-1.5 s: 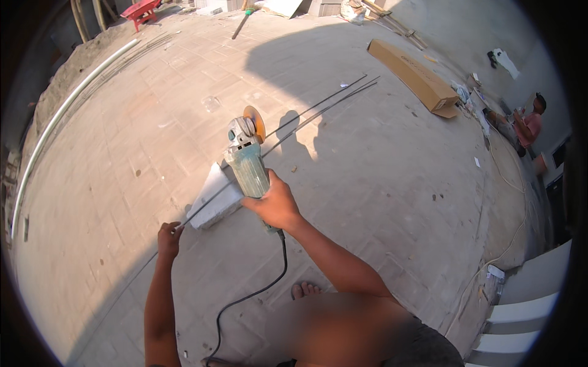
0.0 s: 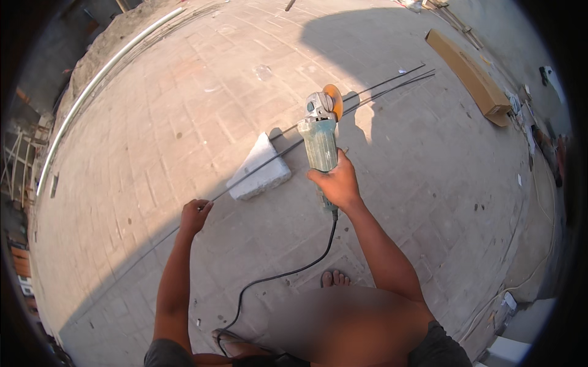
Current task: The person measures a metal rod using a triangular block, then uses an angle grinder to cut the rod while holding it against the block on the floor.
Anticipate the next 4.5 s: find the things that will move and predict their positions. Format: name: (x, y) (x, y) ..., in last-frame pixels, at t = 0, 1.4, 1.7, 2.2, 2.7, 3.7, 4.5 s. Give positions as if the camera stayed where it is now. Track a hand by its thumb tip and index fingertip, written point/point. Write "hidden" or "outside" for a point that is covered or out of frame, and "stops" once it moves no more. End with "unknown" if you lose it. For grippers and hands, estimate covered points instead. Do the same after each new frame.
teal angle grinder: (321, 139) (320, 143) (318, 142) (315, 141) (310, 143) (275, 166) (275, 171)
long thin metal rod: (254, 171) (280, 153) (280, 153) (257, 165) (261, 161) (243, 174) (243, 176)
left hand: (212, 204)/(208, 203) (270, 157)/(266, 155) (274, 157)/(272, 143) (210, 197)/(208, 199) (212, 196)/(209, 197) (214, 197)/(212, 202) (214, 197)/(214, 202)
right hand: (312, 172)/(323, 156) (311, 173)/(324, 160) (312, 170)/(323, 157) (308, 173)/(324, 154) (308, 177)/(322, 157) (282, 198)/(296, 177) (279, 199)/(295, 176)

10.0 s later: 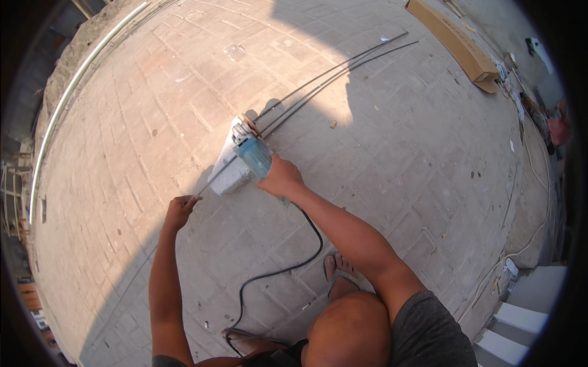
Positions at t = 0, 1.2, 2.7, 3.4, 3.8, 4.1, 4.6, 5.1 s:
teal angle grinder: (254, 155) (256, 154) (257, 157) (322, 119) (323, 120) (315, 116) stops
long thin metal rod: (226, 166) (226, 166) (227, 166) (236, 149) (234, 158) (234, 161) (235, 155) (231, 163)
left hand: (199, 197)/(200, 200) (198, 197)/(201, 200) (199, 199)/(201, 201) (203, 190)/(199, 189) (203, 179)/(199, 170) (164, 251)/(158, 244) (162, 240)/(159, 240) (178, 213)/(170, 202)
right hand: (260, 184)/(274, 160) (260, 183)/(274, 160) (261, 186)/(275, 159) (315, 149)/(326, 135) (314, 152)/(324, 135) (307, 149)/(318, 130) stops

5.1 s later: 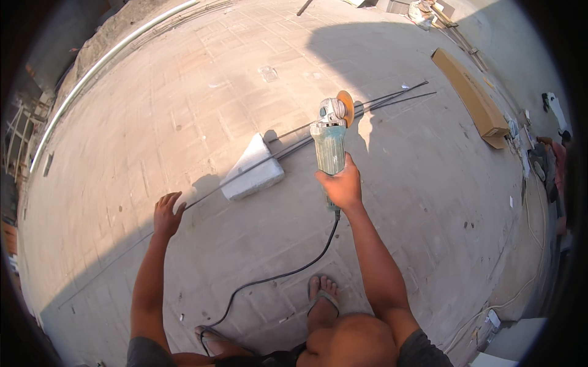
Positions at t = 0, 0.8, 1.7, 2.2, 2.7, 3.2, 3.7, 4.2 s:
teal angle grinder: (330, 144) (309, 143) (304, 150) (302, 148) (305, 152) (314, 160) (270, 172) (269, 173)
left hand: (185, 205)/(180, 193) (162, 222)/(160, 221) (174, 214)/(173, 216) (200, 197)/(193, 201) (204, 192)/(198, 196) (206, 194)/(200, 201) stops
right hand: (321, 172)/(334, 158) (301, 175)/(317, 156) (298, 182)/(314, 163) (297, 182)/(313, 162) (299, 183)/(317, 164) (306, 187)/(322, 172) (272, 203)/(288, 184) (272, 202)/(287, 182)

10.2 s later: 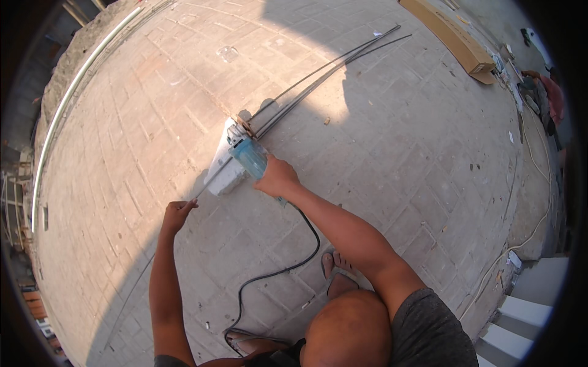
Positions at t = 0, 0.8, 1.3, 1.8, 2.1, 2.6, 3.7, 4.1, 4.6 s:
teal angle grinder: (249, 155) (249, 155) (249, 155) (250, 156) (251, 156) (255, 156) (310, 106) (294, 111) (289, 115)
left hand: (196, 200)/(195, 208) (196, 200)/(195, 208) (196, 200)/(196, 208) (197, 201)/(195, 208) (197, 200)/(197, 208) (196, 204)/(193, 209) (191, 207)/(183, 197) (159, 249)/(157, 245) (185, 217)/(174, 204)
right hand: (258, 185)/(271, 160) (258, 184)/(270, 159) (261, 185)/(271, 164) (261, 186)/(271, 165) (261, 186)/(272, 165) (262, 186)/(275, 162) (303, 138)/(312, 122) (290, 146)/(301, 128) (285, 151)/(297, 131)

